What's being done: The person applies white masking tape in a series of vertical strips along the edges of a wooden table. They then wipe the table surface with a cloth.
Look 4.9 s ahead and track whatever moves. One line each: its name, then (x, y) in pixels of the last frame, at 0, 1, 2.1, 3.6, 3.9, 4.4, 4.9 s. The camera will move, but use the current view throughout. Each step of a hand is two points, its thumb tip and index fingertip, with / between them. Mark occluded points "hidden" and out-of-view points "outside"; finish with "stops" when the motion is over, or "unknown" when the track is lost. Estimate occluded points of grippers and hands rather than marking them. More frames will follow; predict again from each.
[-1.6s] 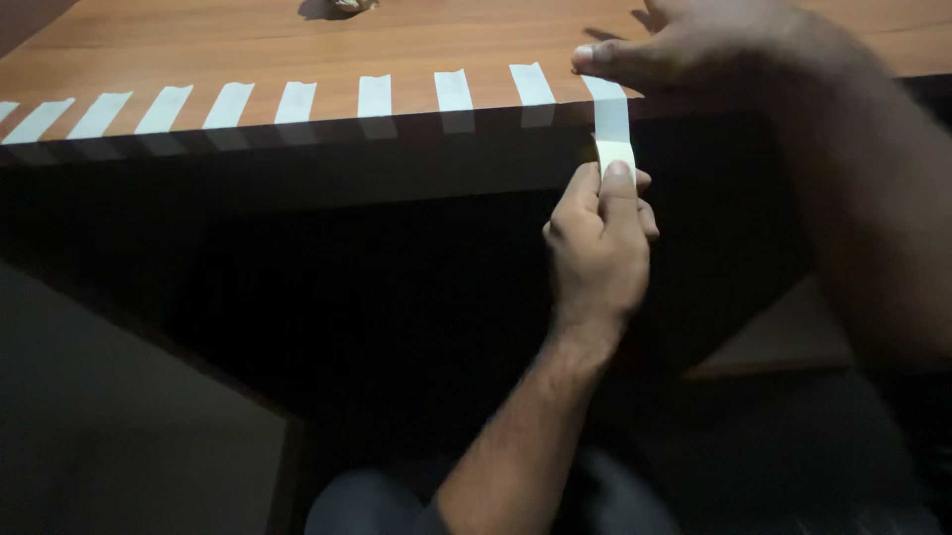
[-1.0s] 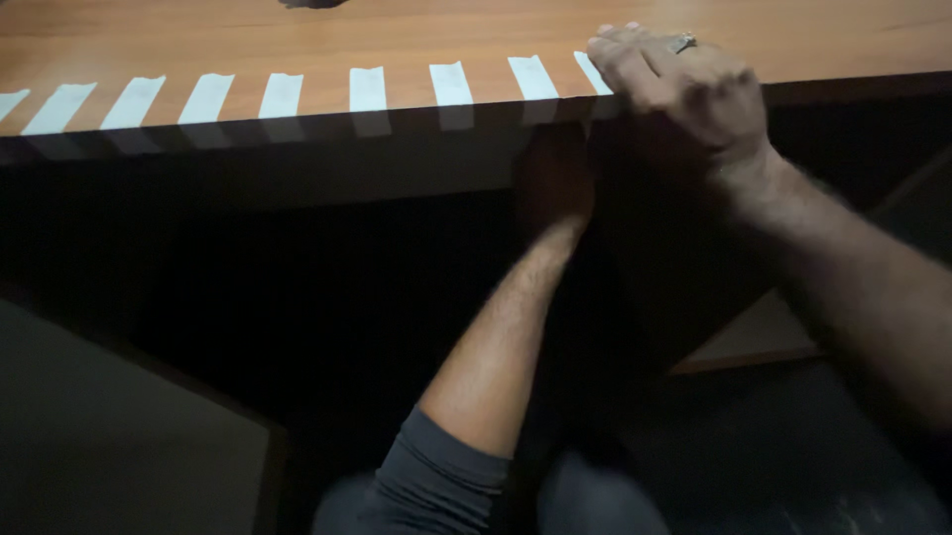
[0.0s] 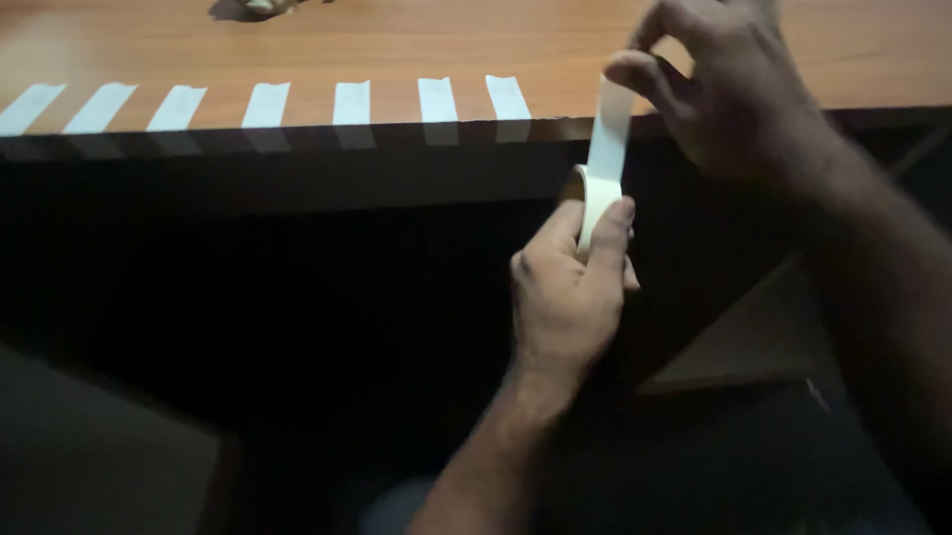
roll of white masking tape: (595, 208) hidden (596, 198) (646, 176) (634, 190) (633, 213) (633, 233)
left hand: (620, 211)/(627, 242) (591, 154)/(587, 145) (600, 194)/(619, 231) (664, 162)/(675, 206) (635, 197)/(658, 219) (596, 169)/(595, 159) (638, 226)/(639, 276)
right hand: (625, 80)/(645, 65) (635, 58)/(653, 54) (622, 84)/(646, 86) (671, 53)/(686, 48) (666, 84)/(684, 98) (658, 74)/(669, 75) (712, 92)/(705, 74)

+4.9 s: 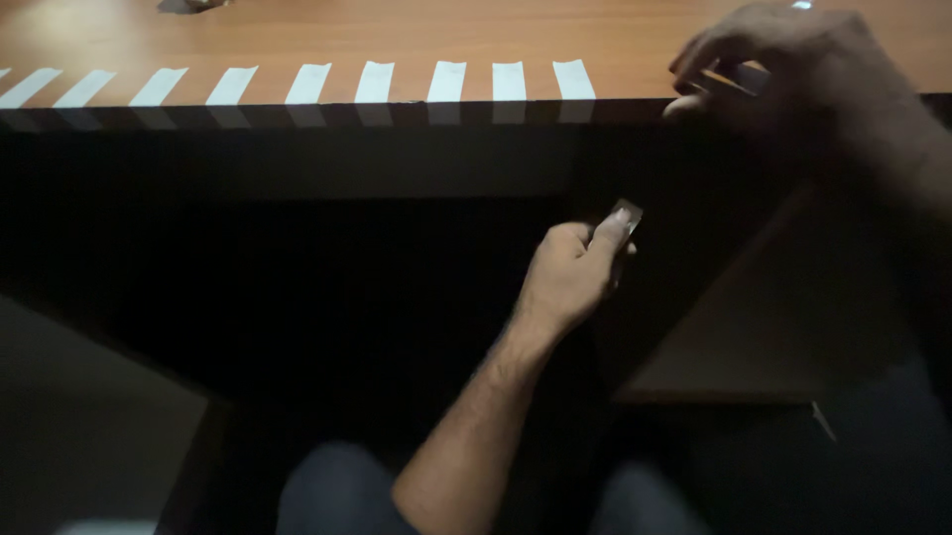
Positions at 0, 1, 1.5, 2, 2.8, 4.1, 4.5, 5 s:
roll of white masking tape: (614, 226) (626, 164) (595, 193) (568, 218) (552, 256) (623, 316) (687, 268) hidden
left hand: (618, 219)/(622, 267) (632, 158)/(660, 194) (593, 162)/(598, 159) (598, 265)/(604, 254) (566, 239)/(570, 266) (643, 363)/(640, 354) (698, 282)/(716, 310) (627, 231)/(634, 216)
right hand: (683, 85)/(675, 68) (636, 58)/(659, 69) (620, 49)/(621, 40) (631, 206)/(609, 105) (575, 107)/(614, 70) (632, 290)/(651, 274) (687, 131)/(687, 94) (714, 207)/(726, 151)

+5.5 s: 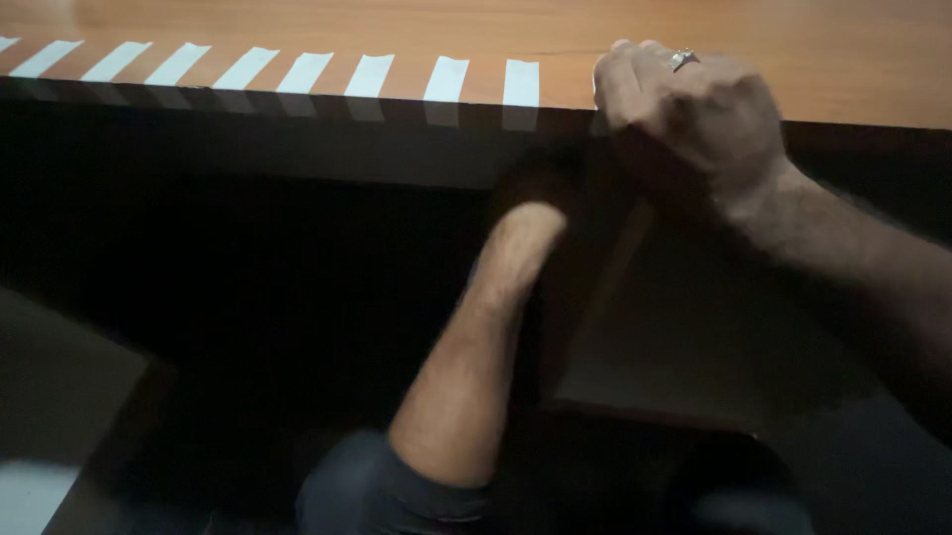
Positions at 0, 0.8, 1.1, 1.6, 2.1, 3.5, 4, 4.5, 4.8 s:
roll of white masking tape: hidden (678, 209) (688, 199) (686, 242) (707, 279) (686, 201) (726, 184) (779, 161) (762, 154)
left hand: (563, 166)/(555, 172) (723, 225)/(706, 254) (699, 185)/(723, 220) (685, 202)/(702, 255) (669, 227)/(703, 268) (698, 199)/(711, 245) (676, 161)/(672, 170) (788, 233)/(804, 203) (790, 153)/(800, 185)
right hand: (627, 77)/(644, 102) (737, 120)/(755, 106) (715, 71)/(740, 75) (704, 145)/(699, 58) (699, 171)/(703, 67) (736, 40)/(770, 29) (694, 63)/(699, 31) (797, 181)/(818, 121) (783, 19)/outside

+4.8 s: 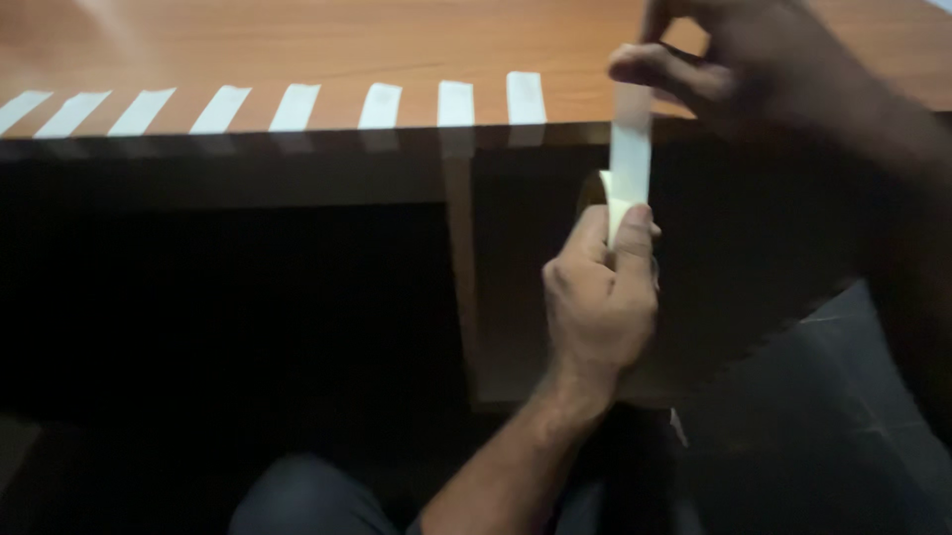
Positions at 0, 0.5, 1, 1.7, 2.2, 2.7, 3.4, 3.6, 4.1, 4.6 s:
roll of white masking tape: (617, 211) (550, 226) (584, 244) (574, 235) hidden hidden (676, 274) (645, 264) (594, 262) (581, 258)
left hand: (640, 213)/(656, 241) (551, 203)/(559, 215) (586, 239)/(583, 238) (582, 241)/(614, 267) (579, 229)/(585, 230) (607, 240)/(609, 237) (705, 325)/(697, 333) (653, 273)/(676, 312) (585, 268)/(609, 292) (559, 214)/(563, 210)
right hand: (630, 77)/(649, 55) (576, 150)/(554, 76) (606, 123)/(601, 84) (554, 103)/(572, 88) (624, 156)/(593, 101) (611, 97)/(612, 87) (699, 215)/(739, 216) (663, 111)/(698, 107) (600, 117)/(627, 19) (577, 119)/(583, 100)

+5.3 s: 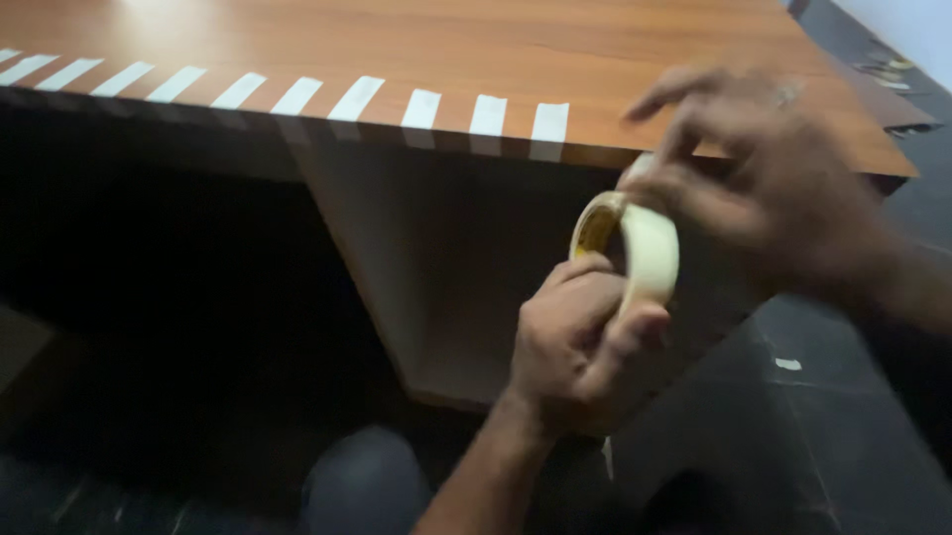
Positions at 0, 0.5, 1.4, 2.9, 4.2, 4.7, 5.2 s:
roll of white masking tape: (625, 253) (608, 244) (625, 259) (649, 248) hidden (623, 248) (707, 272)
left hand: (644, 277)/(648, 289) (602, 249)/(636, 279) (651, 303)/(645, 305) (660, 257)/(655, 281) (665, 183)/(666, 190) (645, 288)/(648, 290) (716, 277)/(730, 313)
right hand: (636, 193)/(660, 188) (621, 91)/(634, 21) (682, 236)/(670, 156) (724, 171)/(714, 111) (735, 123)/(727, 74) (707, 184)/(702, 106) (755, 165)/(777, 161)

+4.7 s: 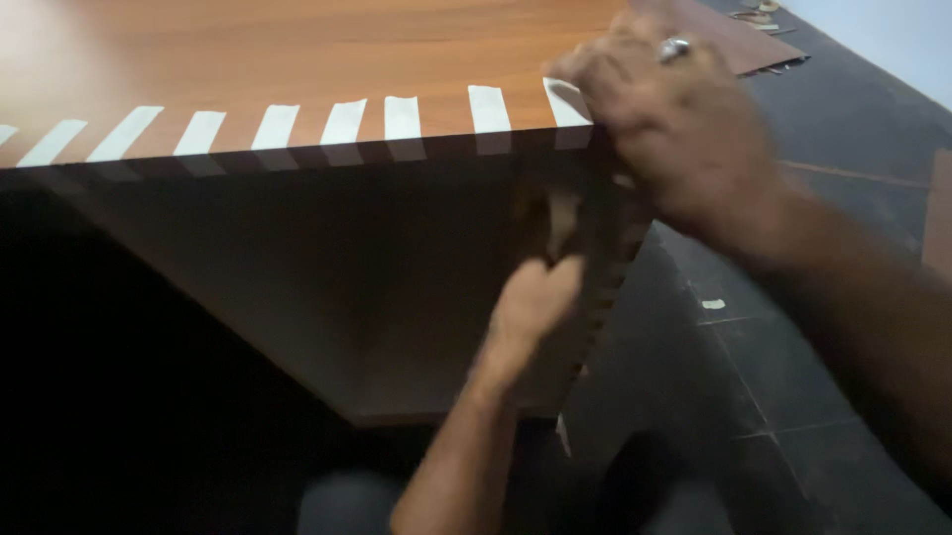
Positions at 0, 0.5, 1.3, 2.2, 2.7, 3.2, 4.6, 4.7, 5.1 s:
roll of white masking tape: (547, 223) (610, 229) hidden (601, 246) (601, 231) (607, 202) (696, 409) (722, 455) (671, 482)
left hand: (572, 256)/(577, 257) (616, 232)/(636, 262) (589, 178)/(587, 167) (643, 302)/(642, 255) (617, 231)/(635, 256) (607, 201)/(646, 227) (695, 345)/(718, 389) (729, 407)/(745, 466) (677, 456)/(678, 510)
right hand: (600, 151)/(580, 81) (626, 127)/(649, 121) (614, 138)/(611, 75) (646, 280)/(648, 171) (594, 100)/(611, 101) (581, 66)/(596, 22) (593, 204)/(615, 58) (592, 207)/(620, 65) (771, 224)/(677, 141)

